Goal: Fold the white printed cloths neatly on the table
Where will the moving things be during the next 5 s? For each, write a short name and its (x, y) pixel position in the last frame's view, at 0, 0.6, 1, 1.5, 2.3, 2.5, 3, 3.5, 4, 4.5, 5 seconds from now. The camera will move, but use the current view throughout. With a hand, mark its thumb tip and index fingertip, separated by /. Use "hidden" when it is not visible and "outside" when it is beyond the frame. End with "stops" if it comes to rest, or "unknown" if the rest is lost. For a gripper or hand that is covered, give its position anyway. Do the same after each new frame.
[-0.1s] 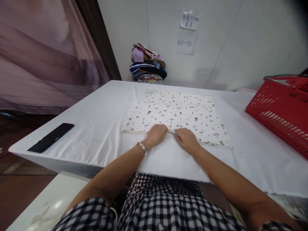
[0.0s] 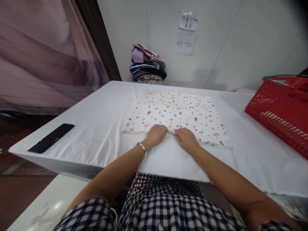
white printed cloth: (177, 116) (177, 116) (177, 116) (178, 116) (177, 116) (177, 116) (177, 115) (175, 114) (171, 114) stops
left hand: (167, 130)/(166, 133) (166, 130)/(167, 132) (167, 135)/(169, 136) (166, 134)/(169, 135) (167, 136)/(167, 138) (166, 138)/(168, 135) (163, 135)/(168, 133) (168, 136)/(169, 137) (169, 136)/(172, 135) (171, 137)/(176, 137) (172, 137)/(176, 138)
right hand: (178, 135)/(174, 133) (176, 134)/(173, 130) (177, 133)/(174, 131) (176, 134)/(173, 132) (179, 136)/(174, 134) (179, 137)/(174, 135) (177, 137)/(172, 133) (175, 137)/(172, 135) (218, 146)/(214, 140) (229, 140)/(229, 143) (230, 138)/(230, 140)

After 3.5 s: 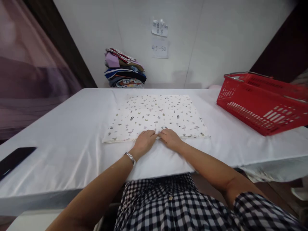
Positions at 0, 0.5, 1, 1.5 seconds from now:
left hand: (154, 138)/(155, 138) (155, 138)/(158, 136) (157, 138)/(162, 137) (158, 138)/(163, 138)
right hand: (161, 138)/(158, 136) (200, 137)/(196, 133) (208, 131)/(208, 134) (208, 129)/(209, 131)

